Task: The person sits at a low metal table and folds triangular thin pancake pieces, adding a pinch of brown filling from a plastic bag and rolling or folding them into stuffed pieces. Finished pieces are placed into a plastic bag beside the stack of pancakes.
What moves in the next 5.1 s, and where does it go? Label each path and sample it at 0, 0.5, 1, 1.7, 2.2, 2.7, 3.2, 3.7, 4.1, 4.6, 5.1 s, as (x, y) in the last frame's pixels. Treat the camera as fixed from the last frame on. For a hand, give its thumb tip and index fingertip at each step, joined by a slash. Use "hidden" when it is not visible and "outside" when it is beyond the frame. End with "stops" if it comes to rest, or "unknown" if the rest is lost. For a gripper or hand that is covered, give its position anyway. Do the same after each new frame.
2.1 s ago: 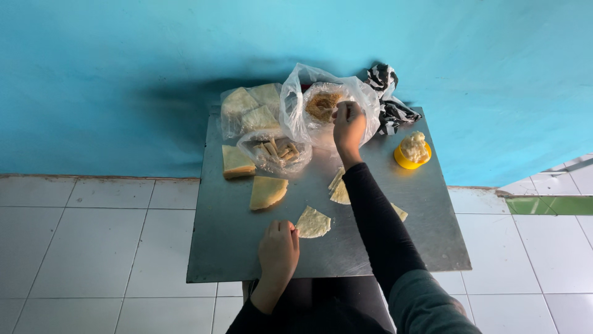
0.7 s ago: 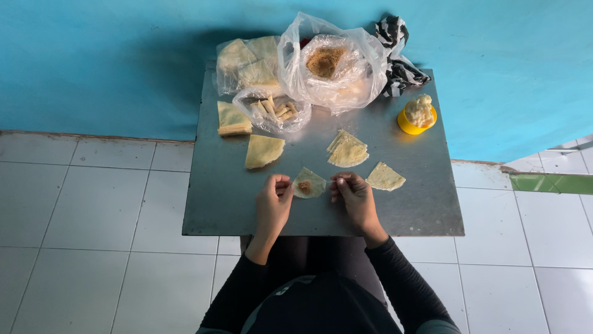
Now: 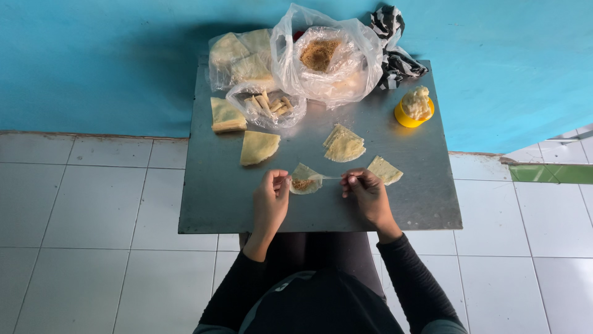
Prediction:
thin triangular pancake piece: (306, 180) (304, 179) (307, 179) (308, 179) (307, 178) (302, 176) (301, 177) (303, 173) (303, 175) (303, 175) (303, 157)
small clear plastic spoon: (330, 177) (327, 179) (336, 58) hidden hidden hidden hidden hidden hidden hidden hidden
left hand: (289, 178)/(285, 174) (283, 180)/(282, 172) (286, 183)/(288, 173) (303, 184)/(298, 176) (303, 190)/(302, 185) (298, 190)/(300, 183) (305, 179)/(301, 173) (301, 178)/(295, 177) (303, 183)/(297, 177) (299, 177)/(295, 174) (292, 141)/(289, 137)
right hand: (349, 178)/(344, 177) (346, 177)/(341, 178) (349, 75)/(352, 60) (323, 181)/(325, 176) (321, 178)/(324, 174) (308, 194)/(306, 181) (306, 176)/(309, 172) (308, 178)/(311, 174) (310, 179)/(309, 174) (309, 175)/(311, 167) (309, 139)/(316, 134)

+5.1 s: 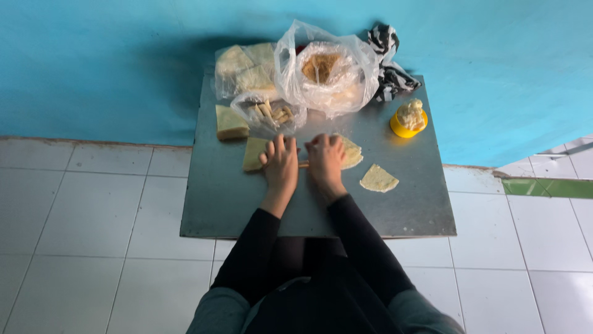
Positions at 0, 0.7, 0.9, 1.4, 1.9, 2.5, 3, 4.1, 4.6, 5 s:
thin triangular pancake piece: (378, 179) (333, 178) (324, 181) (323, 182) (320, 185) (320, 184) (320, 183) (322, 183) (319, 184) (315, 180)
small clear plastic spoon: hidden hidden hidden hidden (329, 73) (342, 103) (336, 182) hidden hidden hidden
left hand: (292, 148)/(289, 145) (300, 146)/(293, 134) (307, 183)/(297, 175) (313, 186)/(308, 182) (310, 190)/(304, 183) (306, 190)/(301, 182) (305, 186)/(300, 176) (315, 187)/(309, 182) (313, 190)/(313, 186) (314, 199)/(313, 187)
right hand: (308, 147)/(316, 142) (316, 177)/(317, 171) (338, 126)/(340, 114) (326, 70)/(324, 64) (336, 64)/(333, 69) (374, 107)/(361, 108) (355, 178)/(346, 180) (334, 144)/(338, 130) (332, 185)/(333, 182) (322, 194)/(318, 183)

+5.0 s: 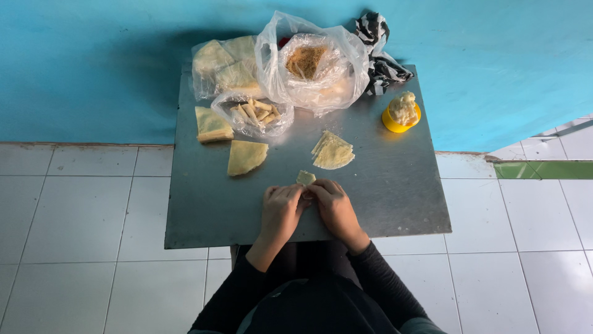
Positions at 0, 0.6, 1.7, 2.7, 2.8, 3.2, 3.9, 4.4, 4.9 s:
thin triangular pancake piece: hidden hidden hidden hidden hidden (335, 145) (339, 169) (316, 182) (313, 186)
thin triangular pancake piece: hidden hidden hidden hidden hidden (350, 143) (371, 171) (398, 154) (359, 183)
left hand: (306, 201)/(304, 189) (305, 183)/(301, 182) (302, 179)/(296, 178) (273, 114)/(268, 100) (304, 151)/(304, 141) (326, 155)/(317, 156) (332, 155)/(335, 159) (302, 182)/(302, 183) (305, 201)/(308, 188)
right hand: (314, 196)/(309, 185) (307, 187)/(312, 178) (312, 180)/(313, 174) (326, 169)/(327, 161) (319, 167)/(320, 164) (358, 136)/(353, 136) (338, 172)/(342, 163) (382, 151)/(383, 149) (328, 189)/(333, 183)

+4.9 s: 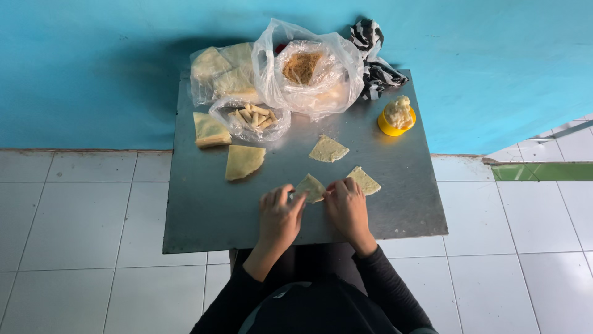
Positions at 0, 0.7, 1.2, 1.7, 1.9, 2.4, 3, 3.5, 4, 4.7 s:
small clear plastic spoon: hidden hidden hidden hidden hidden hidden (319, 72) (321, 186) (317, 198) (344, 143)
left hand: (303, 204)/(305, 191) (288, 191)/(289, 191) (278, 197)/(278, 194) (293, 203)/(285, 196) (301, 206)/(293, 196) (295, 203)/(289, 197) (293, 204)/(286, 194) (291, 201)/(284, 190) (282, 210)/(279, 199) (288, 202)/(290, 194)
right hand: (325, 192)/(331, 186) (324, 190)/(327, 189) (320, 194)/(326, 192) (315, 119)/(318, 94) (301, 91)/(298, 82) (309, 61)/(312, 60) (338, 73)/(329, 73) (343, 179)/(333, 181) (334, 198)/(326, 198) (377, 146)/(363, 143)

